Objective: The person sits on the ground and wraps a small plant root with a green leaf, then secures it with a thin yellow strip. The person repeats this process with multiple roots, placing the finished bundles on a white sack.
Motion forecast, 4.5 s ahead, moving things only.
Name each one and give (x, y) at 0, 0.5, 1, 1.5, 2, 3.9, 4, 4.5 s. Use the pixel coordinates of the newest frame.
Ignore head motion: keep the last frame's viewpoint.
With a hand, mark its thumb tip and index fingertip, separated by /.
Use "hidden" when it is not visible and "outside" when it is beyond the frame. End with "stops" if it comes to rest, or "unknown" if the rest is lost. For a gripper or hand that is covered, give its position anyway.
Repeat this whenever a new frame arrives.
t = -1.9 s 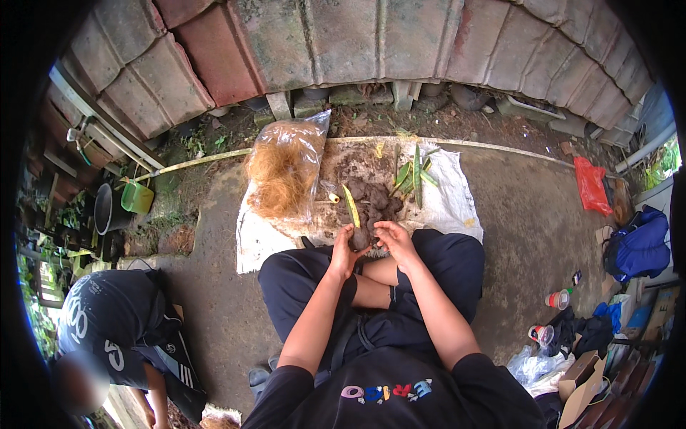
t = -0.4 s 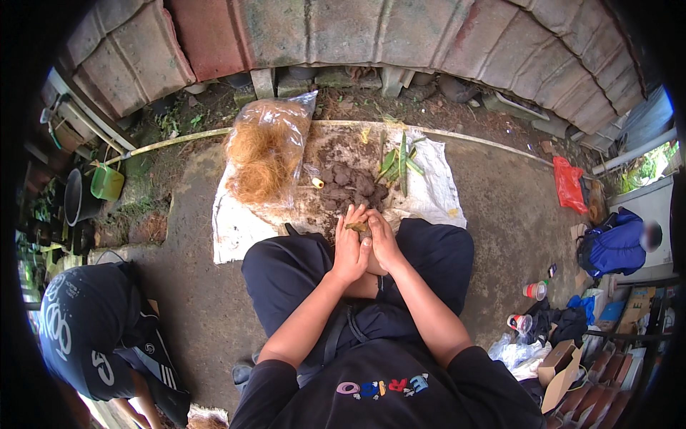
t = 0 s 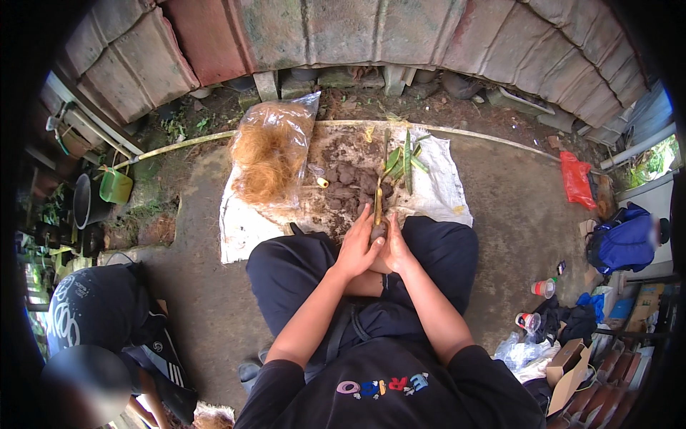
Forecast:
soil ball with a yellow-green leaf cutting: (378, 228) (379, 236) (378, 233) (352, 227) (355, 221) (353, 228) (353, 224) (362, 222)
left hand: (383, 240)/(374, 214) (382, 247)/(376, 220) (380, 245)/(373, 220) (343, 226)/(348, 220) (340, 218)/(346, 210) (330, 221)/(353, 211) (333, 219)/(356, 212) (339, 217)/(358, 212)
right hand: (391, 214)/(372, 215) (387, 222)/(372, 221) (391, 219)/(374, 216) (363, 236)/(359, 219) (360, 222)/(359, 209) (339, 245)/(348, 216) (340, 241)/(347, 214) (347, 234)/(357, 216)

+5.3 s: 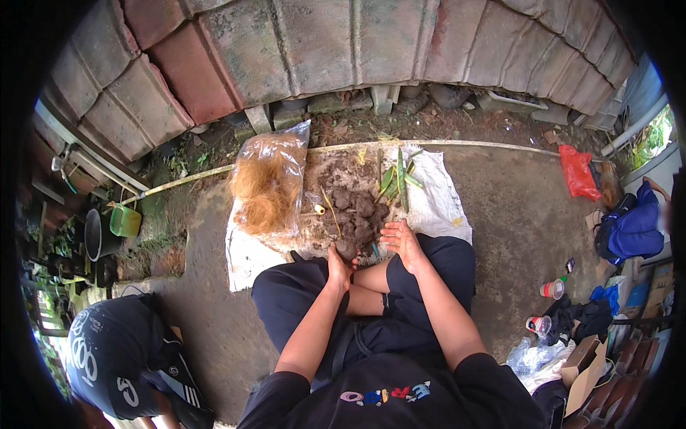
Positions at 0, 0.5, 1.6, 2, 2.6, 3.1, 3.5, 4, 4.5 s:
left hand: (332, 242)/(349, 244) (331, 241)/(347, 240) (331, 239)/(350, 241) (331, 241)/(349, 241) (329, 241)/(348, 241) (333, 240)/(350, 240) (339, 236)/(349, 236) (345, 238)/(353, 234) (335, 240)/(346, 237)
right hand: (404, 220)/(386, 226) (367, 232)/(372, 222) (374, 231)/(377, 223) (373, 227)/(378, 227) (382, 224)/(384, 221) (379, 225)/(378, 228) (380, 225)/(379, 222) (386, 220)/(385, 226) (371, 232)/(369, 239)

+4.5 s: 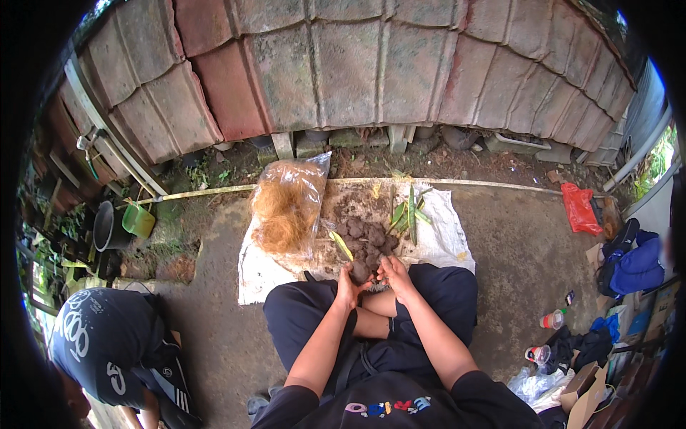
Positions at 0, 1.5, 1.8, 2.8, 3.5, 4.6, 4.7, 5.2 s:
soil ball with a yellow-green leaf cutting: (359, 269) (351, 256) (350, 253) (354, 255) (362, 262) (366, 262) stops
left hand: (348, 265)/(358, 263) (337, 252)/(348, 247) (336, 250)/(348, 245) (359, 254)/(357, 250) (349, 255)/(364, 256) (365, 259)/(360, 256) (357, 256)/(362, 256) (380, 271)/(363, 259)
right hand: (383, 258)/(380, 265) (364, 259)/(364, 259) (360, 256)/(361, 248) (362, 256)/(360, 245) (378, 253)/(375, 251) (383, 256)/(373, 259) stops

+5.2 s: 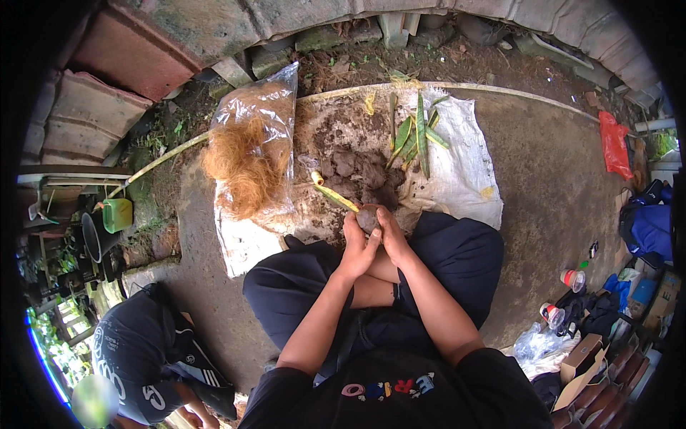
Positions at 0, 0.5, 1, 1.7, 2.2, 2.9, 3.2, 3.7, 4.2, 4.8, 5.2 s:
soil ball with a yellow-green leaf cutting: (367, 218) (369, 222) (356, 216) (358, 212) (349, 226) (352, 242) (352, 239) (353, 237) (351, 242) (354, 236) (365, 225)
left hand: (379, 231)/(356, 210) (383, 235)/(364, 210) (359, 219)/(356, 212) (349, 212)/(359, 207) (331, 220)/(356, 220) (333, 229)/(360, 226) (337, 230)/(354, 217) (339, 233)/(351, 214) (364, 248)/(356, 229) (362, 240)/(349, 225) (366, 232)/(359, 217)
right hand: (379, 210)/(365, 208) (381, 211)/(370, 214) (370, 214)/(362, 207) (363, 221)/(368, 202) (378, 238)/(375, 219) (364, 241)/(357, 232) (353, 247)/(353, 232) (360, 252)/(357, 242) (364, 255)/(359, 234) (378, 251)/(371, 225) (369, 236)/(369, 212)

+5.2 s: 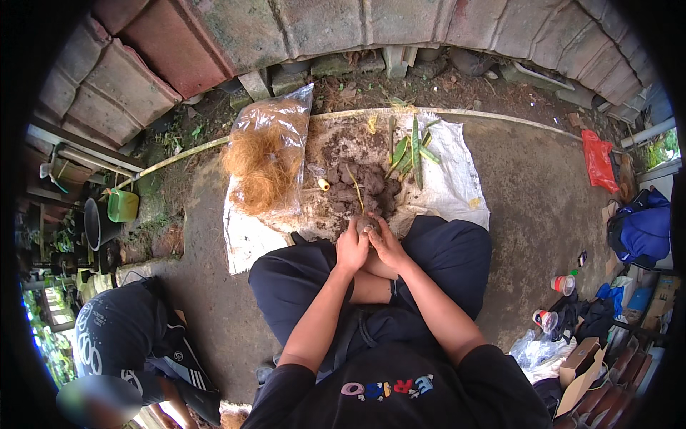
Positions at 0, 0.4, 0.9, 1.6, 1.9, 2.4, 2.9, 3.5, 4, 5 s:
soil ball with a yellow-green leaf cutting: (366, 223) (368, 224) (373, 232) (376, 235) (373, 233) (370, 229) (373, 228) (367, 222) (364, 221) (368, 242)
left hand: (367, 228)/(360, 217) (366, 229)/(363, 219) (374, 235)/(372, 229) (378, 238)/(381, 235) (374, 237)/(376, 233) (360, 227)/(364, 220) (365, 227)/(366, 218) (355, 222)/(360, 213) (353, 221)/(359, 211) (359, 234)/(365, 227)
right hand: (369, 230)/(368, 213) (371, 227)/(373, 217) (381, 227)/(377, 227) (382, 231)/(377, 229) (379, 230)/(374, 232) (381, 221)/(373, 218) (380, 218)/(376, 222) (373, 221)/(373, 221) (372, 221)/(370, 218) (370, 233)/(364, 229)

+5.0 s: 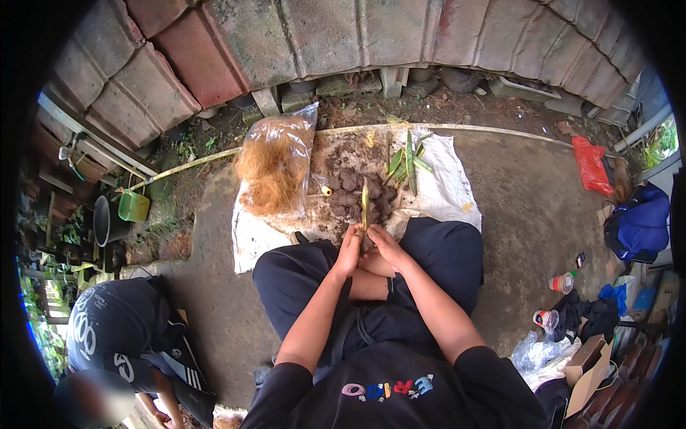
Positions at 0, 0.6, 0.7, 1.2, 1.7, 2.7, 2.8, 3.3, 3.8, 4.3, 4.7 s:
soil ball with a yellow-green leaf cutting: (366, 236) (363, 228) (361, 227) (369, 232) (374, 229) (369, 229) (372, 227) (374, 226) (377, 220) (377, 224) (376, 226)
left hand: (357, 228)/(363, 223) (362, 233)/(358, 222) (362, 232)/(356, 221) (365, 233)/(362, 225) (372, 234)/(364, 222) (374, 237)/(362, 224) (375, 237)/(363, 224) (377, 237)/(363, 225) (377, 228)/(363, 220) (377, 231)/(368, 220) (381, 242)/(368, 215)
right hand: (367, 227)/(361, 226) (364, 228)/(367, 210) (363, 228)/(365, 209) (374, 225)/(363, 222) (381, 224)/(374, 218) (379, 223)/(372, 221) (382, 221)/(372, 221) (384, 218)/(372, 221) (389, 215)/(371, 218) (390, 217)/(376, 218) (392, 216)/(371, 221)

